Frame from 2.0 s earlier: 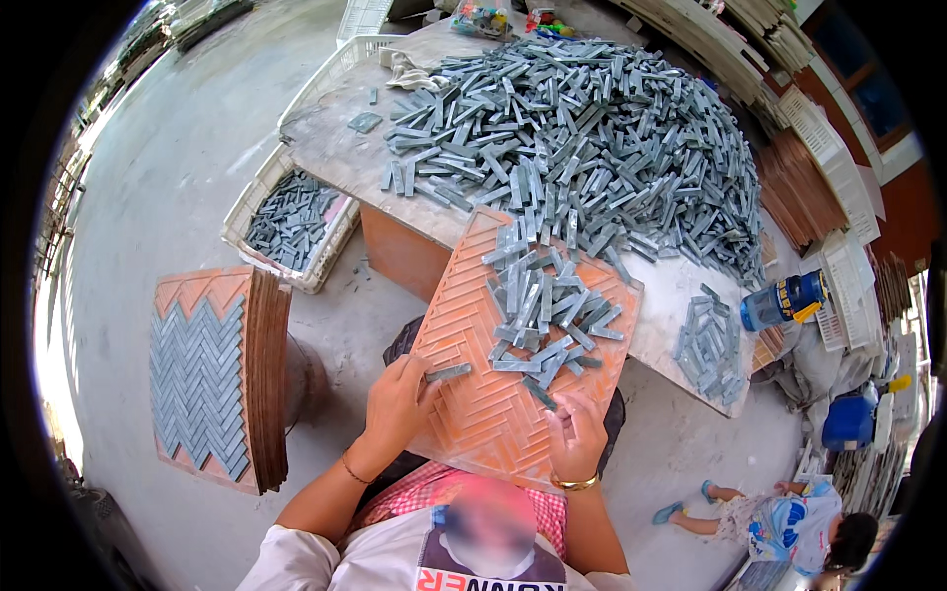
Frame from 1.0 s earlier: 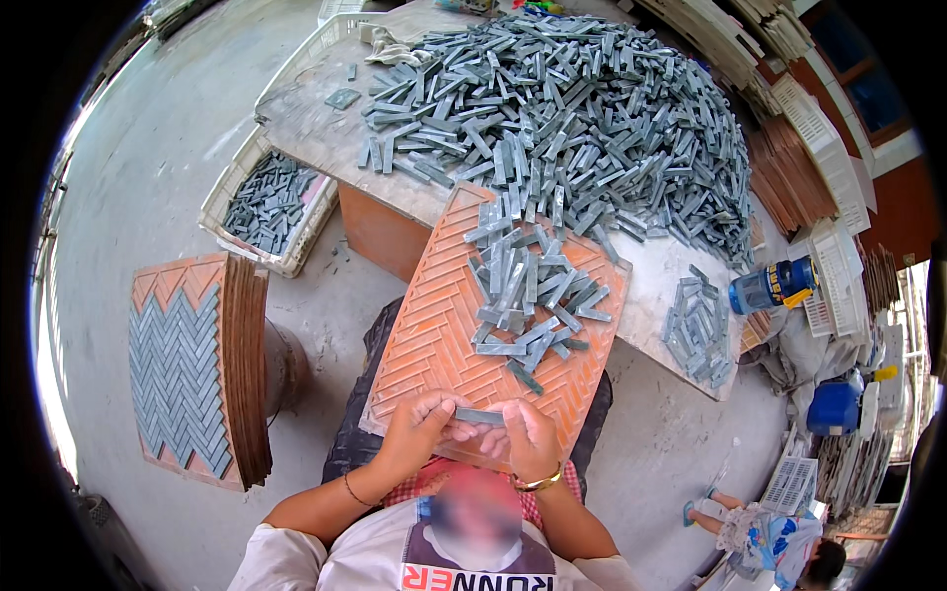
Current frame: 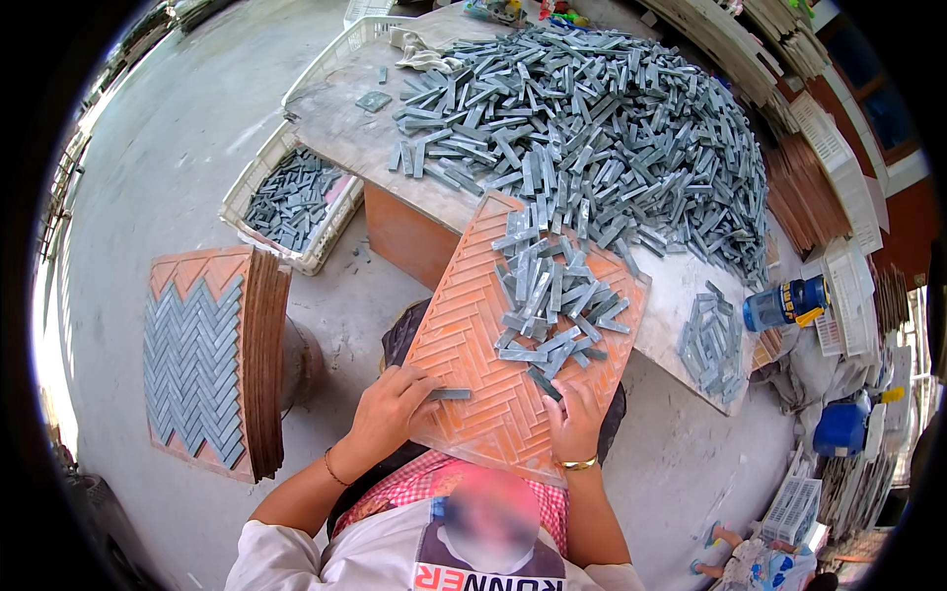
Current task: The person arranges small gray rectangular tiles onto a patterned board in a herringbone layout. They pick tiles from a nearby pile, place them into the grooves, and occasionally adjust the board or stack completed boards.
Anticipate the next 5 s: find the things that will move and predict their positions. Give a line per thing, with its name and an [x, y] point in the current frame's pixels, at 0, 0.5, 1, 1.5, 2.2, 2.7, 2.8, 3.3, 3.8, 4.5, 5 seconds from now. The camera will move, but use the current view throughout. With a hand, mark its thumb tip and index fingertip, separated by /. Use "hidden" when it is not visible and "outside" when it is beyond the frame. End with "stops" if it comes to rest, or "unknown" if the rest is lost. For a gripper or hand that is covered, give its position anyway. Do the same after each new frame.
gray rectangular tile: [450, 394] [440, 436] [458, 426] [473, 417] [483, 413] [476, 404] [479, 401] [492, 398] stops
dark gray rectangular tile: [545, 384] [506, 442] [519, 440] [511, 433] [518, 424] [518, 420] stops
gray rectangular tile: [521, 355] [521, 355] [521, 355] [521, 355] [521, 355] [521, 355] [521, 355] [521, 355] [522, 352] [430, 399] [424, 399]
gray rectangular tile: hidden hidden [552, 359] [552, 359] [552, 359] [552, 359] [552, 359] [552, 359] [553, 358] [548, 440] [550, 434]
left hand: [432, 407]/[435, 385] [425, 447]/[428, 430] [446, 438]/[446, 422] [459, 429]/[459, 413] [467, 426]/[464, 411] [464, 419]/[462, 402] [465, 413]/[464, 398] [478, 416]/[479, 396] [498, 372]/[506, 357] [412, 404]/[419, 389] [408, 406]/[414, 389]
right hand: [549, 396]/[558, 380] [508, 457]/[517, 441] [519, 448]/[529, 437] [505, 450]/[516, 429] [513, 439]/[522, 420] [512, 433]/[521, 416] [512, 432]/[522, 415] [510, 431]/[519, 415] [536, 367]/[556, 358] [548, 453]/[553, 436] [559, 435]/[560, 430]

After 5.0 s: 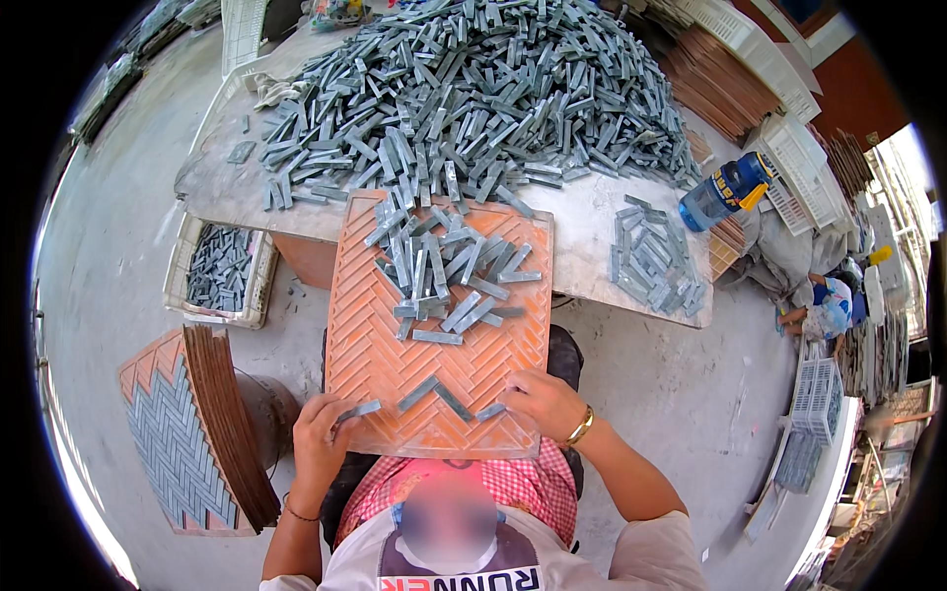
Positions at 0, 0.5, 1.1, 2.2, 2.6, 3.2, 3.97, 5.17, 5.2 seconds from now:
gray rectangular tile: [360, 411] [364, 408] [362, 406] [388, 405] [390, 412] [383, 398] stops
gray rectangular tile: [436, 337] [436, 337] [436, 337] [436, 337] [436, 337] [436, 337] [444, 337] [357, 387] [356, 387]
left hand: [353, 422]/[351, 404] [355, 420]/[353, 402] [353, 419]/[351, 404] [380, 422]/[378, 412] [372, 412]/[378, 408] [347, 409]/[348, 405] [387, 402]/[391, 391] [349, 403]/[342, 392] [349, 403]/[342, 390]
right hand: [512, 405]/[510, 401] [510, 395]/[506, 386] [508, 390]/[507, 383] [471, 412]/[458, 384] [421, 406]/[411, 391] [405, 419]/[399, 393] [470, 348]/[465, 328] [389, 370]/[382, 365] [386, 372]/[380, 367]

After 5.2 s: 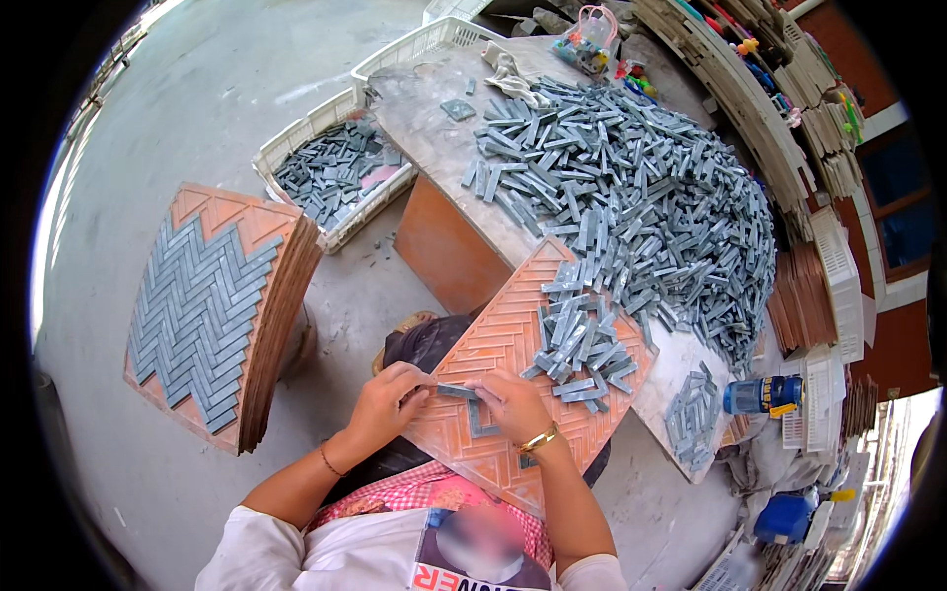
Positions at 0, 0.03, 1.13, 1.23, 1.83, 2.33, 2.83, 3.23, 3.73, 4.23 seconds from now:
gray rectangular tile: hidden hidden [545, 365] [544, 361] [473, 379] [450, 380] [448, 381] [456, 377] [455, 377] [465, 376]
gray rectangular tile: hidden hidden hidden hidden hidden hidden hidden [573, 383] [567, 379] [432, 353]
left hand: [427, 396]/[429, 384] [428, 397]/[430, 383] [433, 399]/[433, 388] [432, 399]/[434, 387] [431, 405]/[433, 388] [432, 394]/[438, 372] [428, 392]/[431, 376] [432, 383]/[436, 371] [431, 384]/[437, 371] [409, 362]/[411, 349]
right hand: [480, 391]/[475, 383] [477, 391]/[473, 384] [537, 376]/[545, 358] [536, 369]/[541, 350] [492, 392]/[489, 375] [467, 377]/[469, 368] [536, 397]/[539, 391] [549, 394]/[556, 384] [568, 381]/[559, 374] [480, 384]/[479, 372]

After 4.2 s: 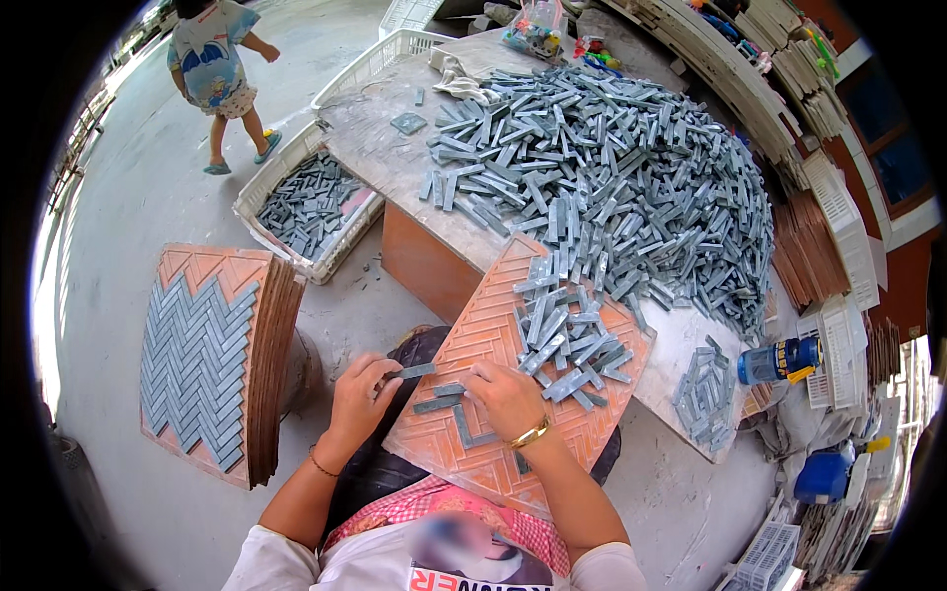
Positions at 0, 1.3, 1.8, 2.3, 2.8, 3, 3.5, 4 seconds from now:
gray rectangular tile: [416, 371] [453, 377] [461, 374] stops
gray rectangular tile: hidden hidden hidden [535, 377] [534, 397] [500, 408] [476, 403] [471, 411]
left hand: [398, 382]/[396, 369] [424, 404]/[425, 393] [454, 430]/[440, 370] [458, 433]/[445, 372] stops
right hand: [472, 394]/[468, 383] [478, 378]/[479, 369] [474, 374]/[481, 369] [507, 375]/[542, 364] [538, 417]/[540, 409] [498, 426]/[513, 418] [474, 419]/[484, 404] [469, 427]/[477, 417]

